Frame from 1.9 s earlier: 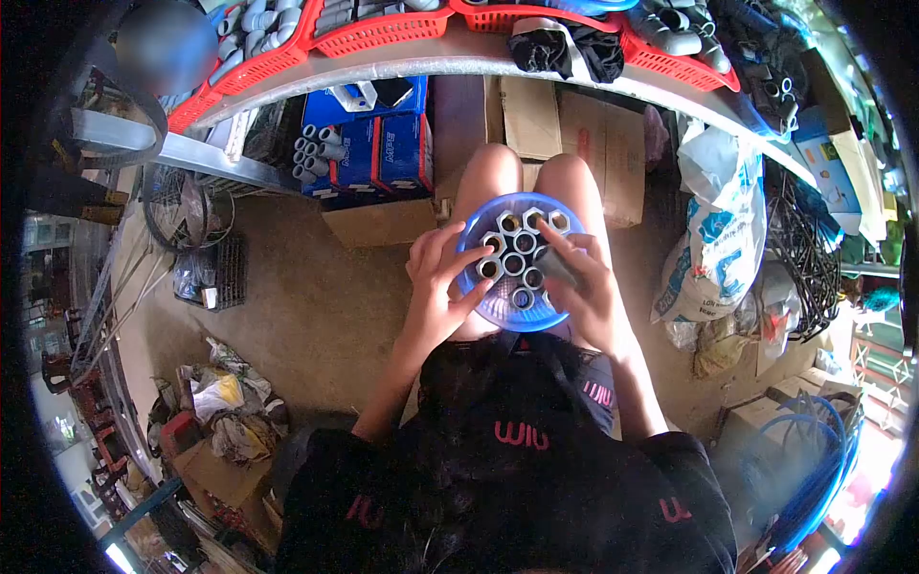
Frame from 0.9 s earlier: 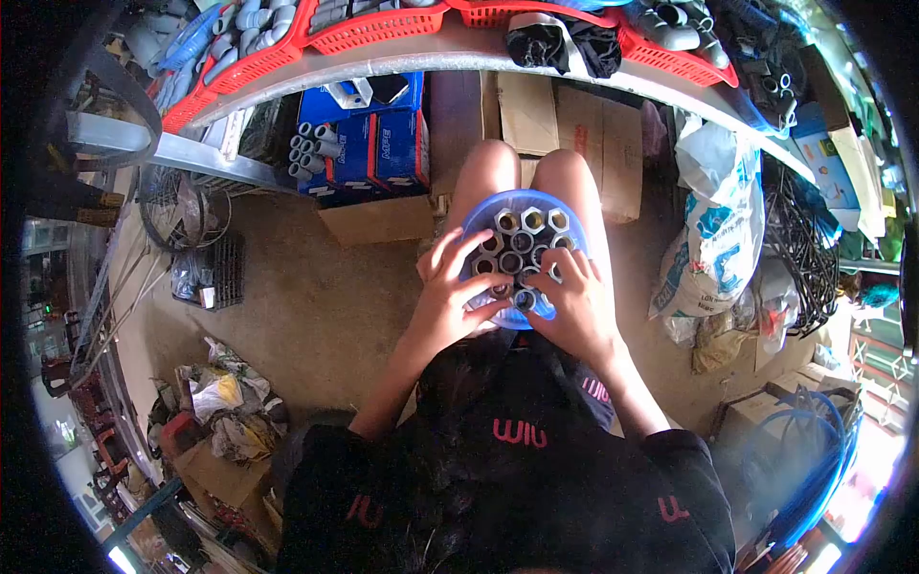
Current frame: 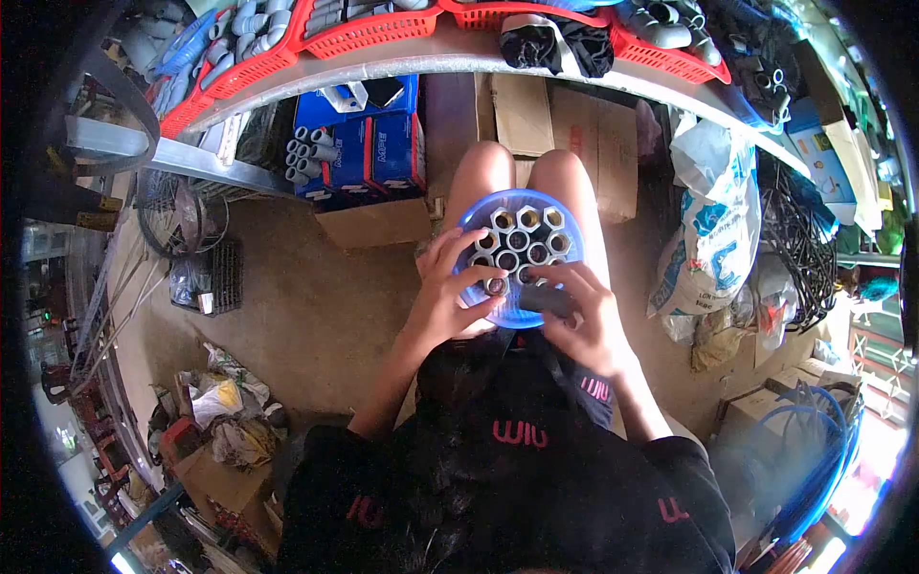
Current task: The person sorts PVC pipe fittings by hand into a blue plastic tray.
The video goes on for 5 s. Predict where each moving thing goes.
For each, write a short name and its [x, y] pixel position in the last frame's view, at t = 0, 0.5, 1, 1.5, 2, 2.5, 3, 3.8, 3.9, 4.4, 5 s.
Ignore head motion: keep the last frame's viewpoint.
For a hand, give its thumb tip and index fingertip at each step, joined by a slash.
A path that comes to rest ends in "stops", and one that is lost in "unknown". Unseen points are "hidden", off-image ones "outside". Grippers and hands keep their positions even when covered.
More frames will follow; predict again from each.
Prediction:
grey PVC threaded fitting: [546, 300] [522, 304] stops
left hand: [494, 301]/[500, 275] [503, 309]/[503, 270] [518, 310]/[509, 228] [322, 150]/[288, 146] [331, 136]/[316, 126] [339, 139]/[325, 126] [348, 137]/[333, 122] [346, 144]/[325, 124] [346, 145]/[327, 127] [349, 150]/[333, 131] [338, 157]/[326, 148]
right hand: [547, 315]/[542, 272] [537, 297]/[533, 277] [522, 276]/[526, 221] [553, 236]/[581, 181] [601, 222]/[613, 189] [559, 215]/[560, 187] [550, 212]/[554, 175] [542, 237]/[551, 194] [540, 238]/[549, 193] [544, 238]/[546, 197] [552, 238]/[567, 194]

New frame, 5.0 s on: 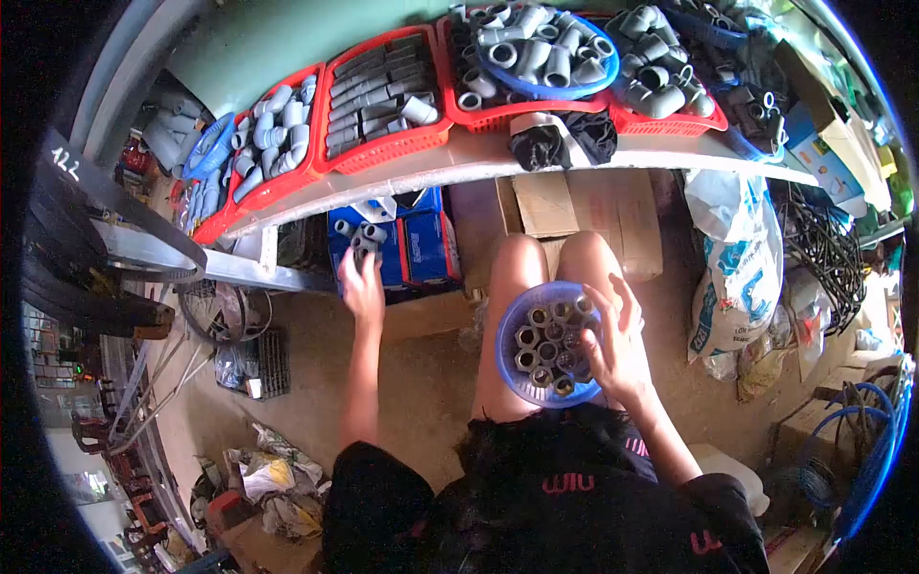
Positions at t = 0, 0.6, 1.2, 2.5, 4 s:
grey PVC threaded fitting: [358, 258] [525, 386] [465, 408] [556, 356] hidden
grey PVC threaded fitting: [366, 251] [554, 395] [627, 343] [639, 345] [613, 349]
left hand: [377, 264]/[364, 256] [540, 360]/[507, 335] [425, 355]/[453, 363] [571, 369]/[562, 334] [599, 369]/[608, 326]
right hand: [583, 334]/[592, 291] [547, 419]/[559, 378] [629, 362]/[639, 339] [638, 356]/[638, 332] [613, 353]/[607, 342]

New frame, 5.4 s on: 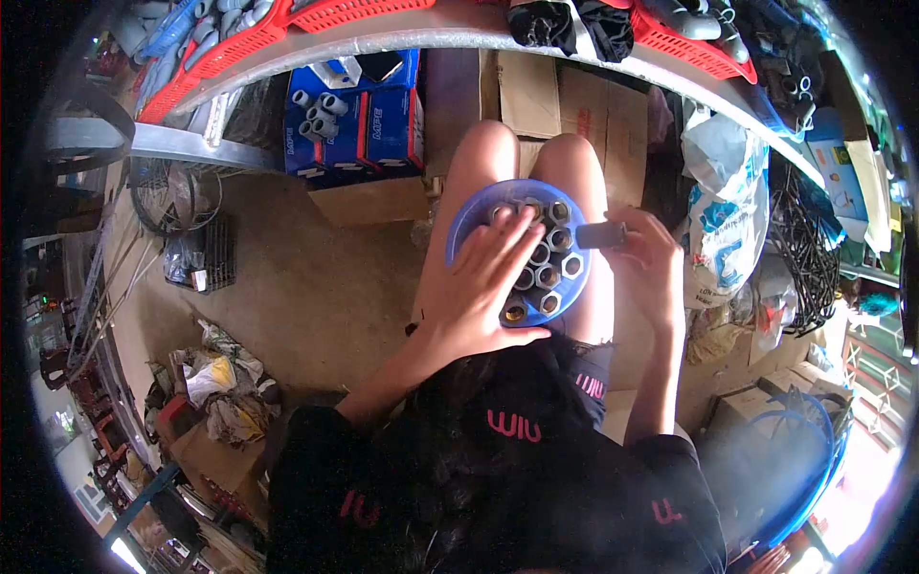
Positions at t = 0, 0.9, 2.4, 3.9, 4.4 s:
grey PVC threaded fitting: [600, 235] [590, 247] [571, 263] [564, 289] [564, 289]
grey PVC threaded fitting: hidden hidden hidden [323, 110] [364, 160]
grey PVC threaded fitting: hidden hidden hidden [320, 116] [334, 134]
left hand: [540, 333]/[537, 225] [560, 312]/[558, 222] [561, 309]/[565, 225] [347, 116]/[340, 100] [320, 136]/[324, 138]
right hand: [605, 248]/[611, 217] [592, 259]/[589, 230] [570, 285]/[569, 271] [632, 265]/[626, 246] [615, 239]/[613, 221]

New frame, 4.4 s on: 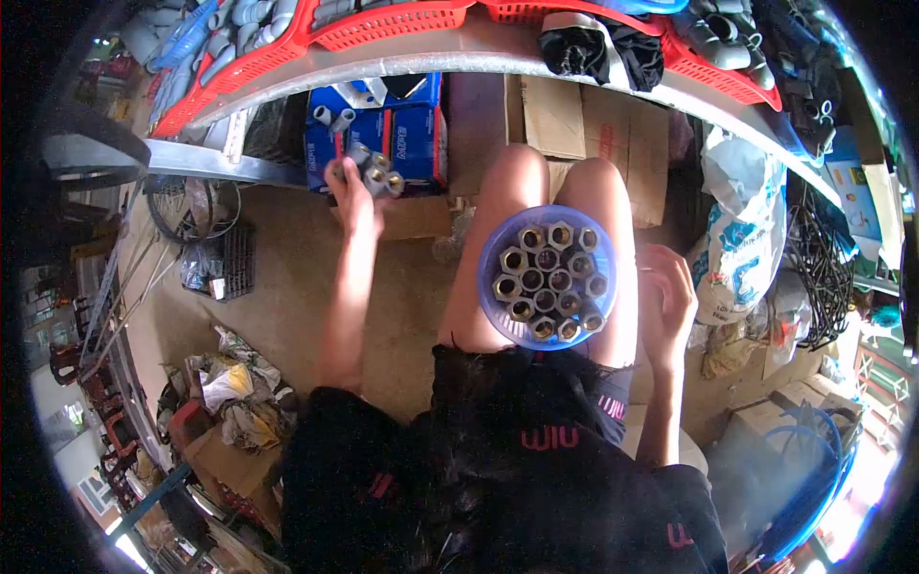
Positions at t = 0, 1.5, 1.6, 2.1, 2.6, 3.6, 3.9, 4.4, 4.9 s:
grey PVC threaded fitting: [391, 182] [613, 269] [610, 270] [605, 274] [603, 266] hidden hidden hidden hidden
grey PVC threaded fitting: [359, 155] [543, 301] [558, 295] [564, 262] [567, 256] [492, 298] [448, 244] [541, 275] [639, 290]
grey PVC threaded fitting: [376, 166] [520, 334] [531, 327] [537, 290] [542, 284] [479, 332] [446, 281] [542, 320] [534, 287]
grey PVC threaded fitting: [372, 182] [501, 365] [511, 357] [522, 319] [528, 312] [476, 360] [446, 312] [522, 351] [510, 324]
left hand: [345, 158]/[349, 158] [502, 295]/[533, 270] [519, 287]/[549, 264] [529, 263]/[567, 241] [531, 255]/[560, 246] [463, 279]/[496, 261] [426, 244]/[455, 218] [536, 277]/[534, 247] [504, 252]/[535, 255]
right hand: [644, 274]/[642, 257] [617, 282]/[614, 255] [617, 282]/[614, 255] [601, 287]/[594, 260] [594, 281]/[598, 247] [534, 297]/[546, 227] [515, 304]/[533, 230] [569, 329]/[584, 246] [647, 301]/[653, 272]

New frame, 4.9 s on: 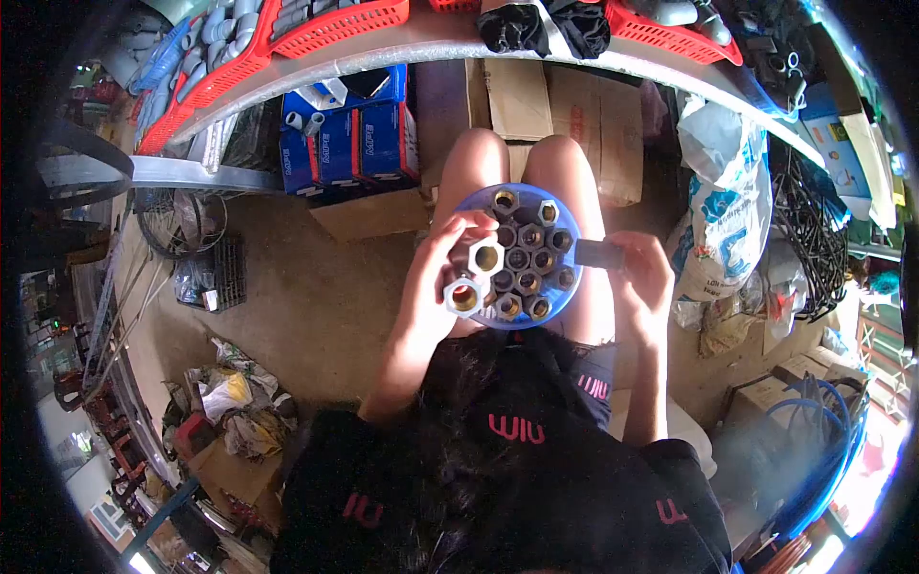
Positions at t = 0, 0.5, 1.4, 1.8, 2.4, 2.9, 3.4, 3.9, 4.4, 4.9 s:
grey PVC threaded fitting: [599, 254] [579, 260] stops
grey PVC threaded fitting: [484, 257] [470, 281] [487, 282] [487, 283] [470, 265] [517, 331] [603, 253] [601, 255] [622, 253] [598, 248]
grey PVC threaded fitting: [462, 296] [476, 322] [469, 309] [469, 310] [452, 292] [478, 364] [420, 290] [421, 265] [433, 273] [474, 256]
left hand: [450, 225]/[483, 226] [498, 277]/[506, 251] [488, 256]/[499, 227] [488, 255]/[498, 228] [444, 240]/[472, 242] [500, 320]/[508, 293] [399, 282]/[441, 262] [418, 274]/[418, 242] [411, 274]/[421, 258] [494, 272]/[459, 234]
right hand: [611, 266]/[615, 236] [588, 274]/[590, 247] [559, 277]/[567, 246] [555, 280]/[568, 244] [562, 258]/[567, 242] [514, 361]/[520, 312] [601, 276]/[621, 245] [599, 271]/[629, 237] [620, 266]/[645, 236] [588, 259]/[620, 229]

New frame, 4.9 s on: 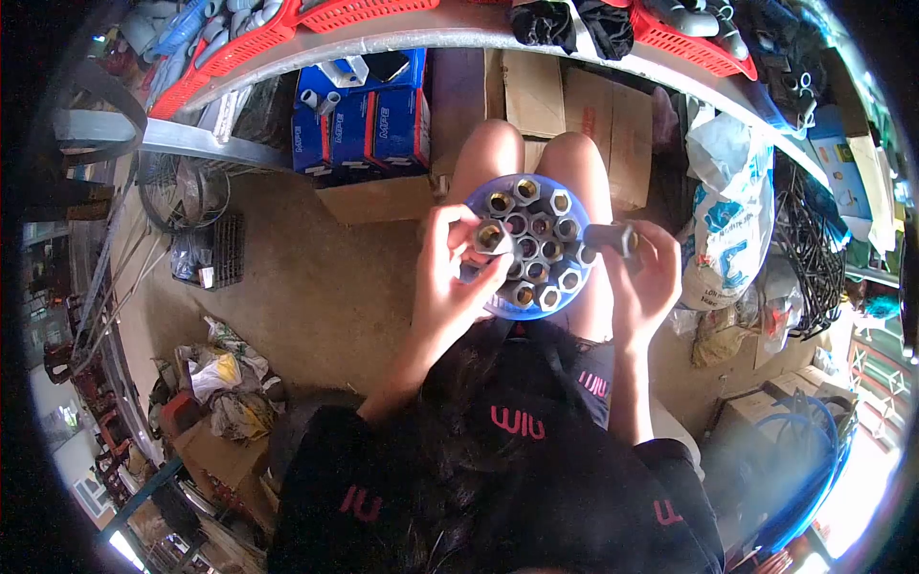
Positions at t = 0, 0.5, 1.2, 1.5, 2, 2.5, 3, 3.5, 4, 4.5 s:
grey PVC threaded fitting: [612, 240] [648, 244] [565, 242] [544, 221] [568, 240] [548, 243] [551, 254] [555, 254] stops
grey PVC threaded fitting: [491, 238] [477, 246] [503, 238] [473, 225] [502, 240] [508, 239] [510, 239] [515, 255] [523, 259] [523, 259]
left hand: [509, 255]/[478, 215] [497, 244]/[477, 205] [510, 252]/[504, 196] [477, 244]/[445, 186] [505, 258]/[492, 218] [513, 257]/[485, 192] [519, 260]/[479, 191] [513, 284]/[510, 222] [361, 153]/[329, 146] [342, 101]/[326, 95]
right hand: [602, 250]/[635, 224] [625, 243]/[666, 225] [558, 256]/[565, 222] [547, 240]/[544, 196] [554, 252]/[570, 200] [539, 262]/[565, 216] [546, 273]/[567, 244] [547, 280]/[573, 236] [618, 238]/[615, 215] [639, 228]/[620, 217]

